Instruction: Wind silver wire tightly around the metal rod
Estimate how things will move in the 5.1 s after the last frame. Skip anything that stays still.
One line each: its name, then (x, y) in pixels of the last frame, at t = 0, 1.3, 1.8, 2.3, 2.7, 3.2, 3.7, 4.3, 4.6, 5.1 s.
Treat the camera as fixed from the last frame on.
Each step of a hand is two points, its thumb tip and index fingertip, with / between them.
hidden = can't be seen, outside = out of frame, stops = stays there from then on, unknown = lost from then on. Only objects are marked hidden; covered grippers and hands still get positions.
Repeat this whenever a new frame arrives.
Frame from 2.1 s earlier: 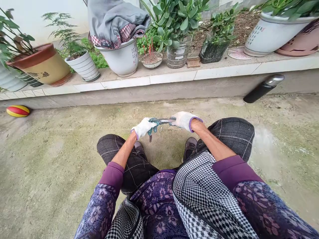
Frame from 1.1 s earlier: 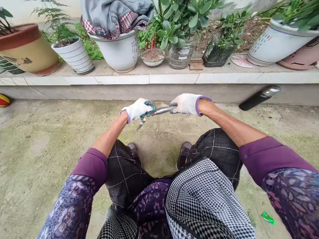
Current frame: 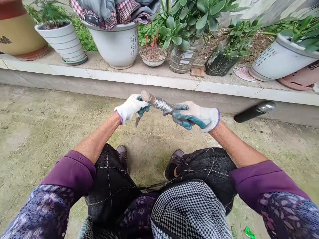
rod with thick silver wire coil: (165, 108) (159, 98) (161, 100) (162, 111) (161, 99) (155, 109) (163, 111) (159, 97) (158, 103) (161, 95)
thin gray-brown rod: (138, 120) (147, 123) (146, 112) (136, 129) (146, 118) (142, 121) (137, 122) (144, 118) (148, 119) (145, 123)
left hand: (152, 104)/(152, 104) (156, 106)/(159, 103) (149, 105)/(149, 105) (150, 109)/(150, 110) (153, 107)/(156, 106) (146, 106)/(148, 105) (150, 111)/(151, 111) (149, 107)/(154, 107) (151, 108)/(152, 108) (149, 113)/(153, 112)
right hand: (170, 115)/(166, 115) (162, 105)/(163, 103) (162, 108)/(160, 109) (167, 115)/(167, 113) (161, 106)/(163, 107) (160, 115)/(157, 115) (167, 115)/(167, 113) (160, 105)/(161, 106) (160, 110)/(160, 110) (161, 103)/(161, 103)

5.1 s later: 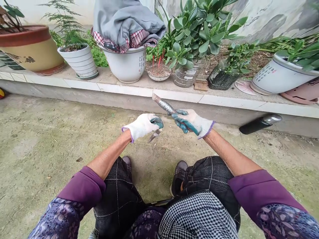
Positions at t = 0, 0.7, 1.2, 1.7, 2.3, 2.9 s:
rod with thick silver wire coil: (169, 109) (172, 106) (173, 108) (166, 129) (166, 108) (166, 125)
thin gray-brown rod: (154, 135) (145, 138) (151, 148) (151, 144) (151, 140) (139, 134)
left hand: (159, 126)/(162, 125) (159, 119)/(162, 119) (158, 124)/(162, 125) (154, 123)/(154, 122) (157, 119)/(161, 117) (153, 120)/(154, 119)
right hand: (170, 116)/(170, 116) (173, 113)/(171, 114) (172, 115)/(171, 115) (172, 134)/(171, 132) (167, 115)/(166, 116) (172, 130)/(172, 128)

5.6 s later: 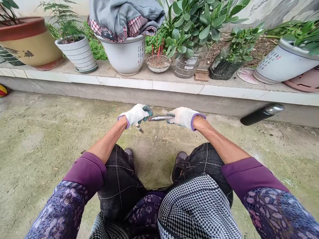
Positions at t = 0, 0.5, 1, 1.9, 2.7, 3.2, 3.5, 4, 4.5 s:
rod with thick silver wire coil: (163, 118) (164, 102) (161, 117) (165, 104) (163, 99) (147, 112) (149, 112) (140, 108) (156, 121)
thin gray-brown rod: (140, 128) (145, 130) (137, 129) (142, 128) (155, 122) (151, 133) (147, 140) (183, 144) (165, 131)
left hand: (150, 116)/(152, 116) (154, 113)/(157, 110) (151, 117)/(152, 116) (154, 108)/(154, 105) (162, 98)/(160, 101) (163, 107)/(161, 107) (168, 108)/(167, 110) (154, 113)/(155, 106) (157, 130)/(157, 126)
right hand: (169, 122)/(169, 121) (166, 110)/(168, 110) (165, 123)/(165, 122) (168, 110)/(169, 107) (164, 109)/(164, 107) (162, 107)/(161, 107) (156, 120)/(156, 116) (162, 114)/(163, 116) (167, 111)/(165, 113)

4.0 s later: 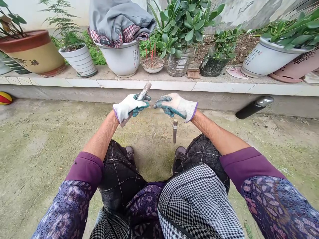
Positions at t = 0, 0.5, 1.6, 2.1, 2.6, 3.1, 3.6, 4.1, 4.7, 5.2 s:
rod with thick silver wire coil: (137, 103) (152, 114) (150, 113) (144, 104) (129, 98) (125, 100) (117, 102) (113, 103) (154, 136) hidden
thin gray-brown rod: (175, 131) (160, 123) (169, 117) (151, 125) (164, 122) (169, 108) (169, 115) (173, 117) (183, 105) (173, 113)
left hand: (149, 106)/(150, 100) (153, 122)/(153, 119) (152, 123)/(154, 119) (154, 111)/(156, 105) (141, 93)/(135, 93) (133, 90)/(128, 94) (125, 92)/(120, 96) (121, 94)/(117, 96) (156, 139)/(160, 140) unknown
right hand: (155, 106)/(156, 108) (161, 105)/(159, 107) (160, 105)/(160, 107) (157, 111)/(156, 112) (147, 113)/(151, 111) (155, 93)/(162, 96) (153, 106)/(160, 107) (158, 106)/(165, 108) (174, 82)/(181, 91) (156, 104)/(166, 106)

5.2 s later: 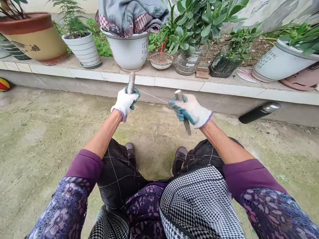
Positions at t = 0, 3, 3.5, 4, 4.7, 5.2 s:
rod with thick silver wire coil: hidden (96, 105) (122, 91) (155, 92) (171, 98) (170, 98)
thin gray-brown rod: (183, 112) (255, 140) (189, 141) stops
right hand: (167, 102)/(176, 104) (244, 124)/(254, 128) (213, 112)/(216, 109) (156, 109)/(158, 106) (171, 102)/(169, 107) (173, 102)/(171, 105)

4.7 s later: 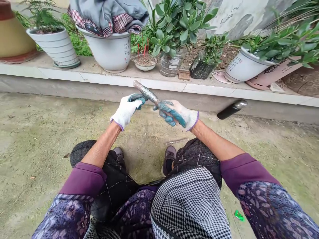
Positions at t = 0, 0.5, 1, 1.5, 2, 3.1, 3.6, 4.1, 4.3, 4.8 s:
rod with thick silver wire coil: (156, 101) (154, 101) (158, 103) (158, 107) (155, 107) (157, 99) (161, 102) (160, 119) (160, 108) (160, 106)
left hand: (145, 101)/(144, 98) (147, 106)/(147, 105) (147, 105)/(144, 102) (149, 109)/(150, 101) (150, 103)/(148, 102) (148, 105)/(146, 104) (146, 107)/(148, 108) (148, 121)/(150, 123) (149, 116)/(153, 115) (151, 117)/(155, 117)
right hand: (155, 104)/(154, 109) (158, 105)/(156, 107) (158, 110)/(157, 109) (156, 112)/(155, 116) (156, 113)/(157, 114) (160, 107)/(160, 105) (162, 110)/(159, 112) (165, 123)/(165, 123) (165, 113)/(166, 113) (164, 111)/(164, 110)

